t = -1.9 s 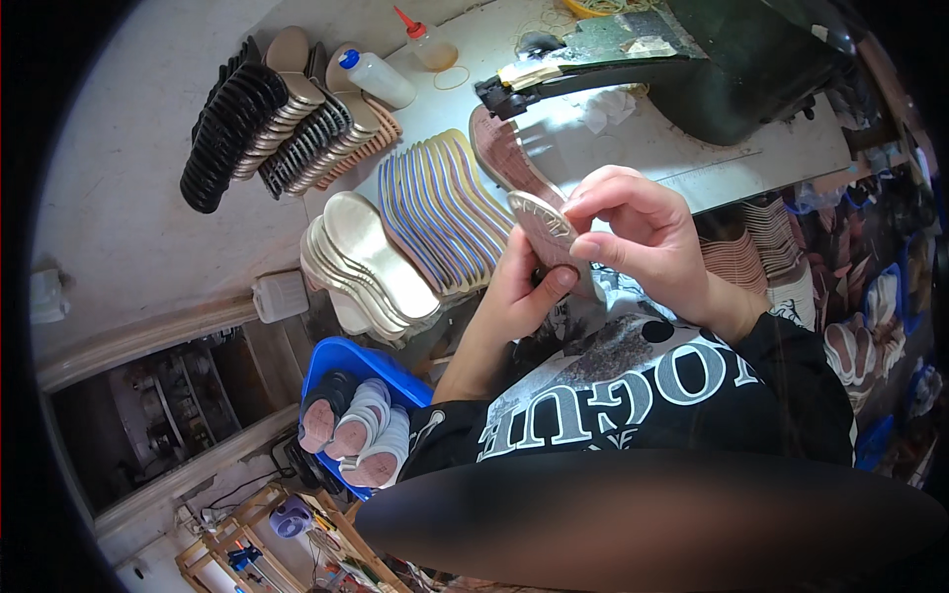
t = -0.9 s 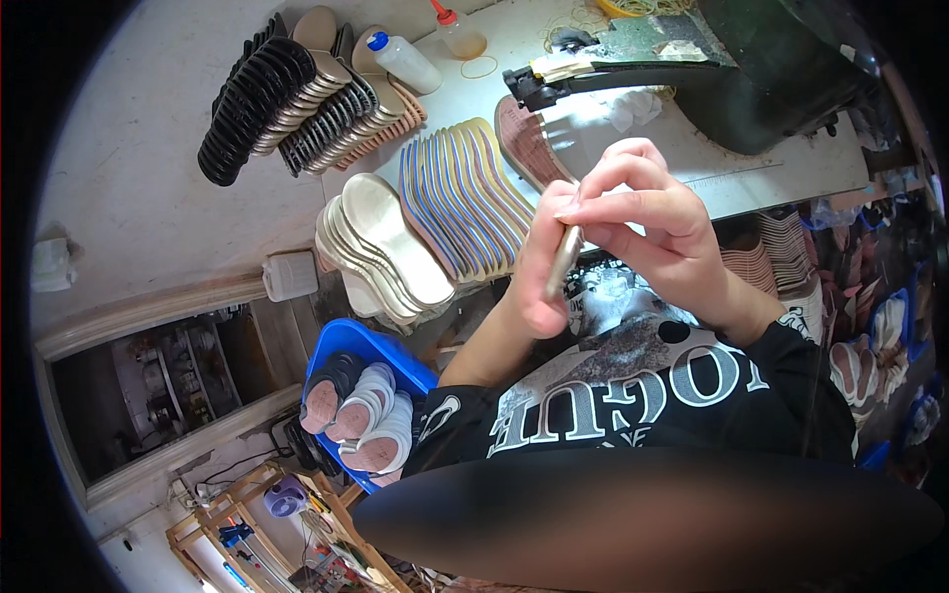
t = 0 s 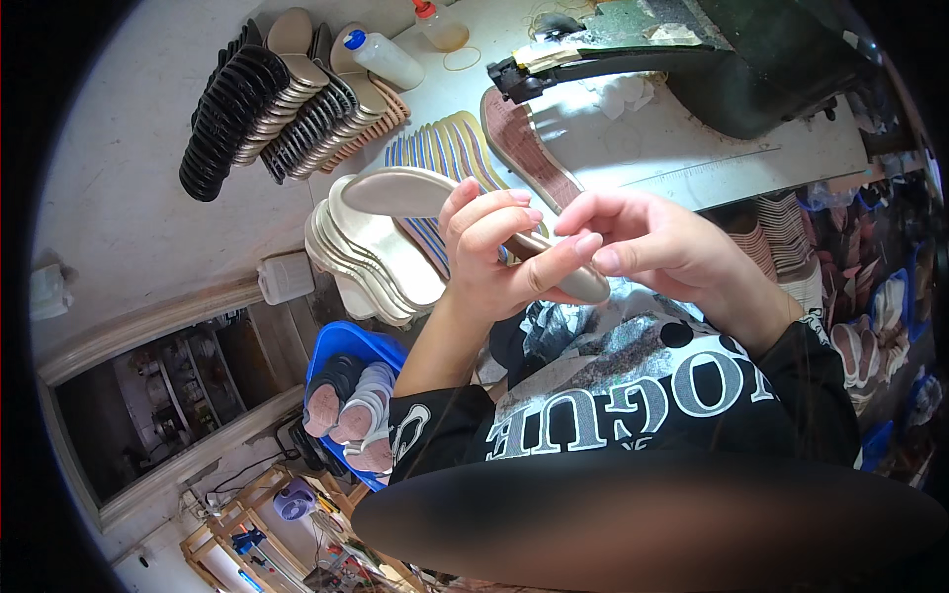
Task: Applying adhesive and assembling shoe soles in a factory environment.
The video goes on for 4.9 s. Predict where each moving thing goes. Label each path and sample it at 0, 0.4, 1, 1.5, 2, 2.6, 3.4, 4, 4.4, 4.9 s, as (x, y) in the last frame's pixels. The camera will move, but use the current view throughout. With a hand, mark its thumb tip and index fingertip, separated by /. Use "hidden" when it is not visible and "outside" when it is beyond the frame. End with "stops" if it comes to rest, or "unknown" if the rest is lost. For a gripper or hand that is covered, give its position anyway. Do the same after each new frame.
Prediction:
pink insole with gold edging: (474, 225) (493, 237) (490, 138) (466, 59) (525, 102) (490, 149) (381, 118) (485, 168) (486, 136) (486, 136)
left hand: (591, 278)/(600, 244) (547, 306)/(543, 146) (453, 73)/(550, 131) (507, 67)/(477, 80) (507, 55)/(508, 91) (435, 104)/(454, 128) (356, 114)/(374, 113) (543, 194)/(540, 187) (493, 161)/(485, 140) (472, 201)/(443, 159)
right hand: (602, 264)/(556, 228) (594, 196)/(558, 175) (546, 154)/(544, 142) (528, 82)/(511, 101) (617, 77)/(591, 93) (639, 142)/(620, 159) (585, 200)/(584, 215) (605, 225)/(624, 237) (540, 219)/(539, 203) (500, 208)/(514, 206)

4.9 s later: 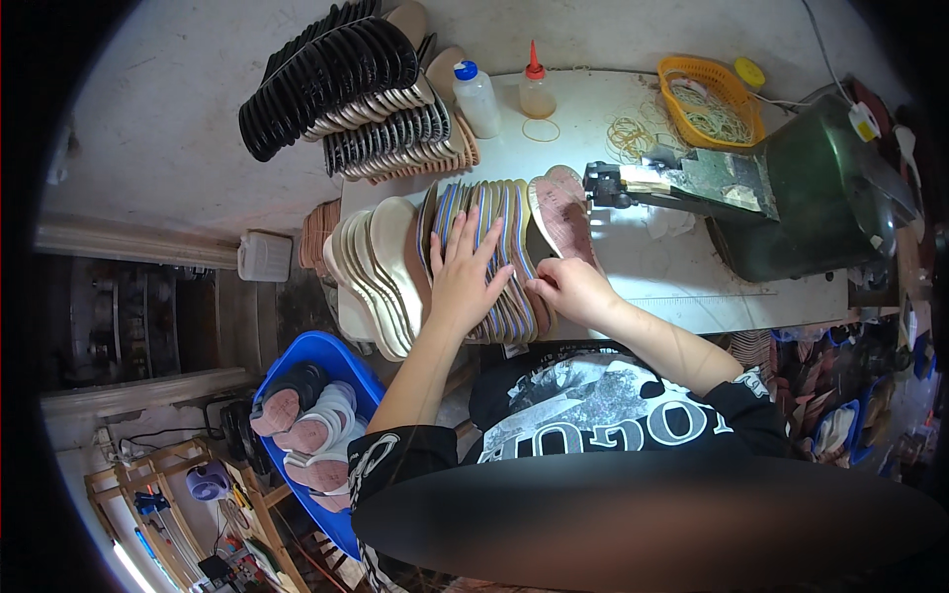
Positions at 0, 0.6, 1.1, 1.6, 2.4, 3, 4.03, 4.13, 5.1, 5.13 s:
pink insole with gold edging: (531, 267) (518, 265) (580, 262) (585, 231) (623, 196) (615, 168) (581, 180) (574, 186) (641, 253) (641, 252)
left hand: (509, 269)/(499, 221) (432, 246)/(482, 209) (552, 209)/(567, 197) (564, 197)/(559, 176) (599, 139)/(592, 132) (620, 130)/(598, 88) (599, 177)/(577, 171) (599, 179)/(573, 177) (628, 178)/(610, 213) (629, 177)/(608, 214)
right hand: (536, 286)/(545, 287) (594, 321)/(596, 307) (634, 258)/(610, 249) (611, 233)/(600, 256) (652, 266)/(631, 286) (628, 209)/(598, 214) (636, 178)/(601, 193) (634, 175)/(600, 190) (663, 253)/(635, 248) (664, 279)/(637, 270)

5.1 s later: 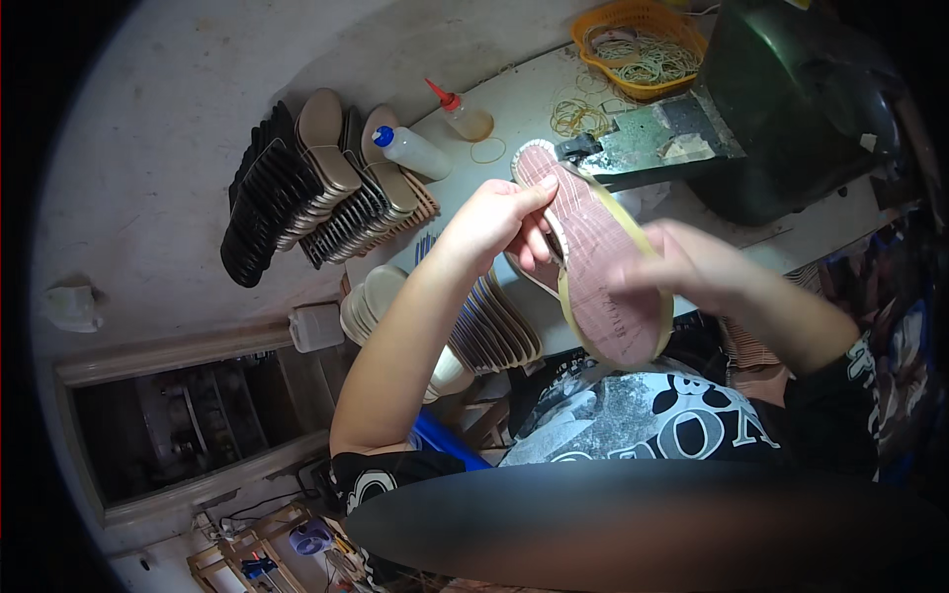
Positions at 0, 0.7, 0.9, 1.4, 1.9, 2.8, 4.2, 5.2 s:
pink insole with gold edging: (590, 255) (540, 193) (538, 187) (529, 177) (500, 209) (577, 243) (511, 299) (549, 266)
left hand: (556, 179)/(548, 226) (538, 181)/(540, 168) (537, 172)/(532, 167) (537, 161)/(538, 138) (524, 183)/(487, 190) (552, 212)/(532, 234) (529, 296)/(520, 267) (515, 225)/(504, 200)
right hand: (614, 282)/(594, 275) (552, 206)/(535, 202) (548, 246)/(534, 252) (549, 196)/(525, 208) (557, 171)/(536, 192) (590, 252)/(575, 254) (572, 305)/(579, 299) (612, 334)/(597, 345)

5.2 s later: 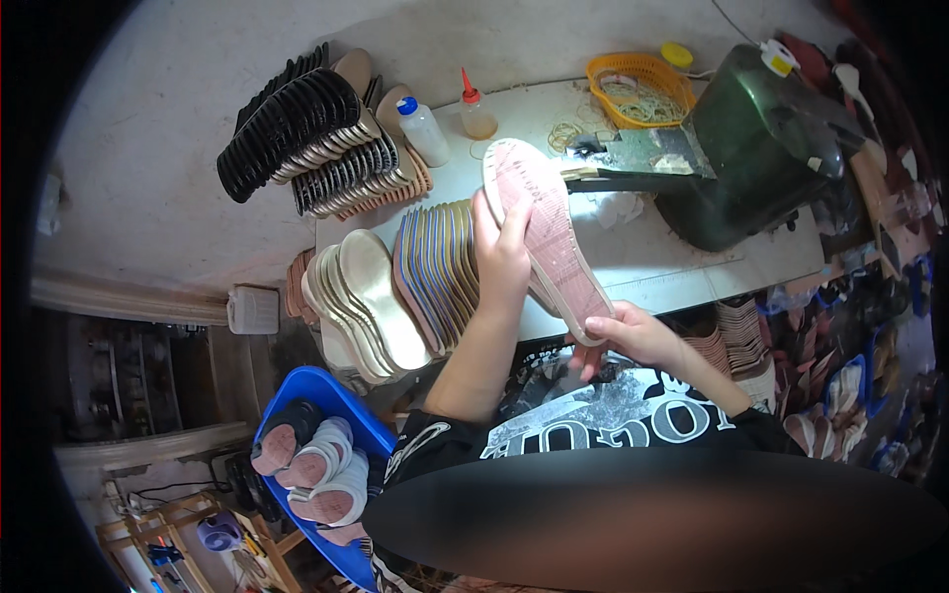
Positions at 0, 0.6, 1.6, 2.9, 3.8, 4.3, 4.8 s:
pink insole with gold edging: (546, 242) (548, 160) (501, 247) stops
pink insole with gold edging: hidden hidden (494, 270) (553, 228) (567, 178) (547, 160) (526, 171)
left hand: (523, 200)/(511, 182) (514, 120)/(492, 129) (469, 286)/(441, 256) (540, 199)/(510, 180) (534, 125)/(533, 124) (551, 149)/(553, 105) (548, 162)/(528, 160)
right hand: (592, 314)/(572, 329) (592, 215)/(574, 238) (506, 275)/(506, 272) (570, 248)/(574, 259) (613, 218)/(583, 224) (575, 181)/(550, 185) (578, 169)/(550, 181)

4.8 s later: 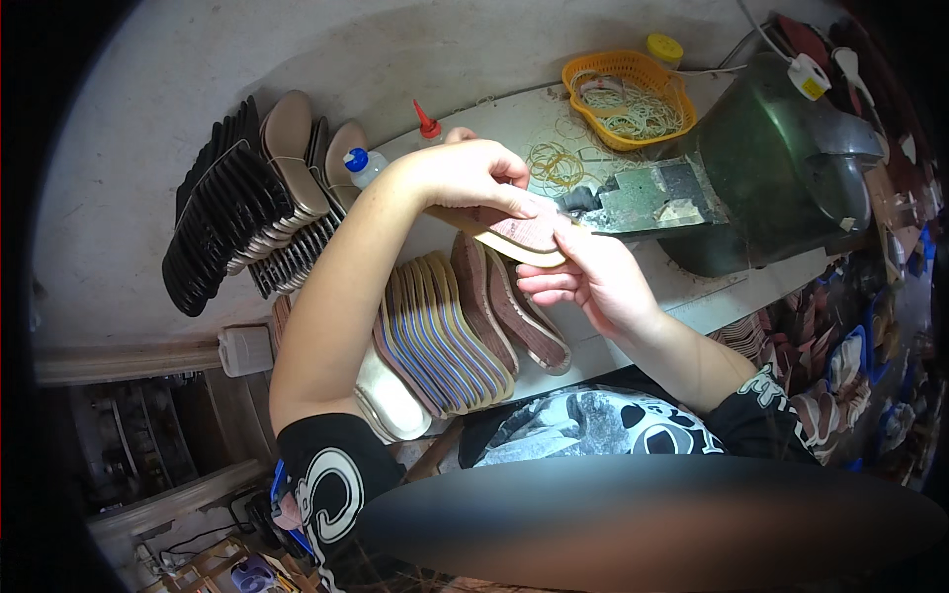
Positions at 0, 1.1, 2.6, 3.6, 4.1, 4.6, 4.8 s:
pink insole with gold edging: (504, 230) (526, 369) (557, 251) (516, 300) (605, 368) (653, 329) (649, 297)
left hand: (529, 215)/(506, 209) (521, 216)/(515, 236) (522, 193)/(463, 155) (518, 219)/(457, 219) (532, 221)/(503, 267) (519, 223)/(488, 255) (521, 203)/(490, 237)
right hand: (566, 229)/(533, 240) (552, 217)/(531, 238) (531, 269)/(510, 272) (548, 225)/(525, 242) (548, 281)/(531, 260) (598, 349)/(578, 343) (603, 314)/(587, 323)

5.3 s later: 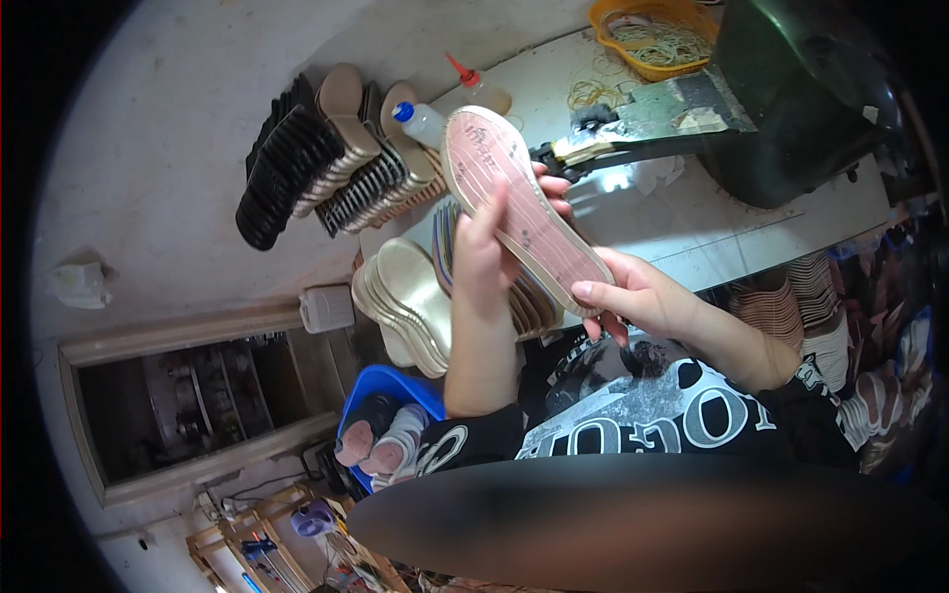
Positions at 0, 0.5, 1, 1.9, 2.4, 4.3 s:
pink insole with gold edging: (523, 212) (519, 298) (462, 304) (462, 304) (462, 304) hidden
pink insole with gold edging: hidden hidden (524, 255) (532, 284) (598, 313) (569, 180)
left hand: (500, 182)/(535, 165) (536, 273)/(516, 254) (531, 275)/(515, 250) (451, 289)/(483, 255) (559, 276)/(572, 244) (533, 118)/(534, 104)
right hand: (579, 286)/(567, 288) (586, 285)/(584, 291) (558, 283)/(559, 271) (604, 338)/(595, 321) (609, 283)/(576, 273) (609, 258)/(592, 273)

